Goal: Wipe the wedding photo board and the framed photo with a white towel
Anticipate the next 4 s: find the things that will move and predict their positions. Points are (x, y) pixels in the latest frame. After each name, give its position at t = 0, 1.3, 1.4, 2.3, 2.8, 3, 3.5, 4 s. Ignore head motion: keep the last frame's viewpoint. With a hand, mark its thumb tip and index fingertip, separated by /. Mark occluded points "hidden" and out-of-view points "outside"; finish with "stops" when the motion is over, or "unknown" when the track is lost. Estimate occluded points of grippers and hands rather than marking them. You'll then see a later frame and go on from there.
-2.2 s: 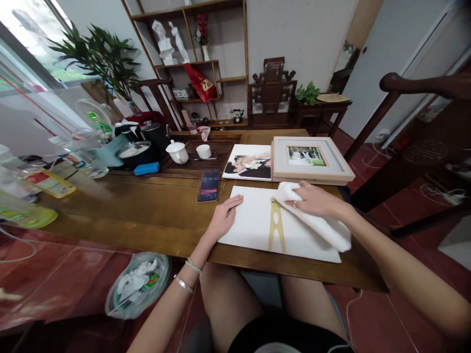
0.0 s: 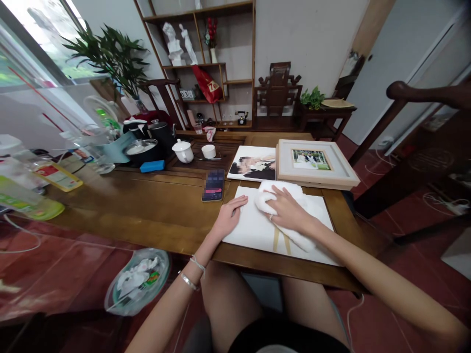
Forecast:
white towel: (283, 209) (284, 247) (286, 235) (301, 216) (331, 272) (326, 228) (313, 257) (307, 218)
right hand: (271, 217)/(263, 209) (283, 275)/(275, 272) (280, 254)/(278, 252) (290, 223)/(291, 222) (355, 300)/(343, 304) (319, 244)/(324, 245) (303, 265)/(288, 258) (293, 216)/(293, 214)

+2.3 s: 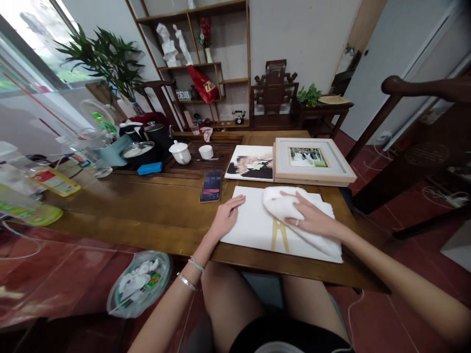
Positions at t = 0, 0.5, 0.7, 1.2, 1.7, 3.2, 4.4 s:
white towel: (298, 214) (328, 269) (322, 225) (310, 254) (304, 215) (282, 214) (279, 200)
right hand: (287, 221)/(288, 220) (351, 295)/(339, 300) (315, 241)/(321, 241) (300, 262)/(286, 256) (289, 214)/(290, 211) (269, 222)/(261, 209) (268, 193)/(265, 193)

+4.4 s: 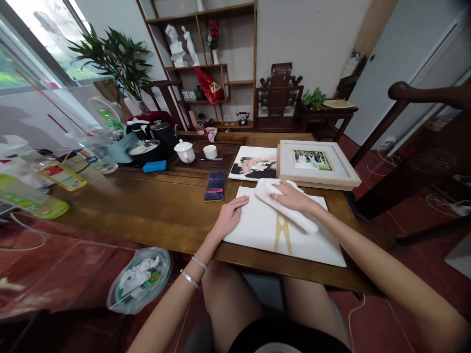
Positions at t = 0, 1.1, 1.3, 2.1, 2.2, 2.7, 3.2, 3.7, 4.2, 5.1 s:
white towel: (283, 202) (325, 230) (338, 269) (306, 256) (306, 256) (303, 210) (306, 217) (318, 262) (307, 216) (286, 245)
right hand: (272, 195)/(269, 194) (319, 242)/(306, 237) (352, 291)/(327, 293) (293, 262)/(277, 252) (294, 267)/(283, 262) (292, 218)/(287, 208) (311, 231)/(298, 224) (337, 288)/(306, 274) (306, 223)/(293, 212) (301, 271)/(278, 261)

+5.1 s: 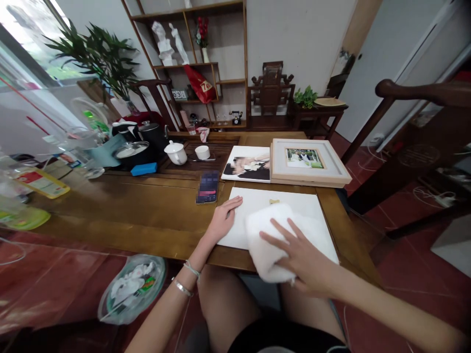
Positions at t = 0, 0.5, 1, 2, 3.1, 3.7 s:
white towel: (280, 245) (272, 205) (265, 218) (252, 241) (309, 236) (345, 216)
dark wedding photo board with white back: (276, 223) (276, 223) (276, 223) (276, 223) (273, 219) (280, 189)
left hand: (234, 209)/(245, 202) (234, 209)/(245, 202) (234, 209)/(245, 202) (214, 225)/(222, 218) (235, 229)/(228, 222) (228, 222)/(228, 193)
right hand: (295, 271)/(272, 263) (265, 221)/(254, 208) (254, 235)/(247, 220) (256, 273)/(243, 263) (294, 261)/(293, 261) (322, 231)/(343, 248)

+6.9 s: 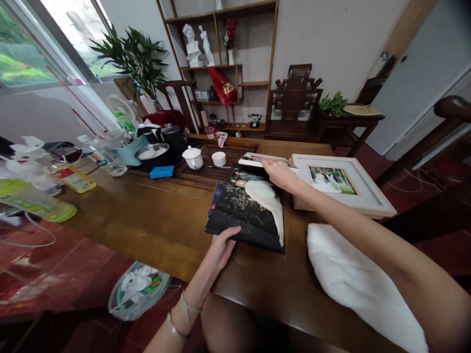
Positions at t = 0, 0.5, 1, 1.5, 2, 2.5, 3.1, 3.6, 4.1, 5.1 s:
white towel: (357, 279) (357, 279) (357, 279) (357, 279) (357, 279) (357, 279) (357, 279) (357, 279) (357, 279) (354, 253)
dark wedding photo board with white back: (249, 211) (258, 194) (260, 193) (261, 192) (262, 194) (264, 195) (265, 194) hidden hidden hidden
light wedding photo board of a couple: (266, 163) (266, 155) (266, 170) (263, 174) (265, 179) (265, 177) stops
framed photo of couple on green lawn: (333, 180) (333, 180) (333, 180) (333, 180) (333, 180) (333, 180) (333, 180) (332, 180) (339, 175) (255, 264)
left hand: (240, 228)/(235, 217) (253, 202)/(252, 200) (260, 191)/(258, 182) (263, 195)/(254, 196) (265, 200)/(260, 202) (263, 198)/(260, 200) (264, 197)/(262, 203) (292, 187)/(286, 196) (310, 179)/(301, 182) (215, 282)/(211, 262)
right hand: (273, 169)/(259, 159) (270, 165)/(256, 154) (266, 183)/(257, 176) (262, 186)/(256, 178) (266, 196)/(258, 190) (289, 191)/(283, 183) (369, 213)/(359, 202) (372, 195)/(375, 198) (388, 187)/(391, 189) (371, 285)/(353, 270)

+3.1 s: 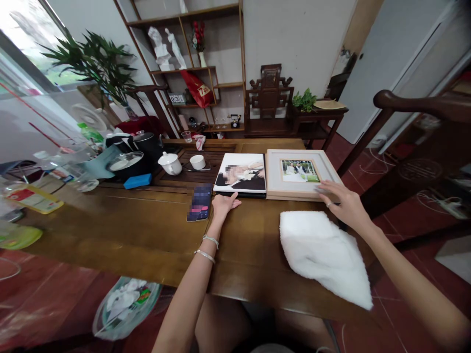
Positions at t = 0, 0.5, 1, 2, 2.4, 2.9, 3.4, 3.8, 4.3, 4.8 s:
white towel: (324, 253) (324, 253) (324, 253) (319, 233) (392, 239) (315, 238) (315, 238) (316, 239) (311, 227) (308, 221)
framed photo of couple on green lawn: (300, 171) (300, 170) (304, 166) (228, 256) (271, 262) (276, 243) stops
left hand: (239, 193)/(238, 200) (261, 181)/(257, 191) (277, 172)/(271, 175) (184, 277)/(183, 261) (233, 273)/(229, 254) (241, 249)/(237, 236) (242, 247)/(247, 225) (242, 252)/(245, 228) (242, 250)/(246, 230) (243, 252)/(248, 231)
right hand: (323, 196)/(316, 188) (331, 180)/(334, 182) (339, 171)/(343, 173) (325, 257)/(312, 246) (395, 266)/(408, 286) (319, 268)/(304, 259) (317, 270)/(303, 261) (320, 271)/(303, 262) (315, 261)/(297, 251) (309, 249)/(290, 230)

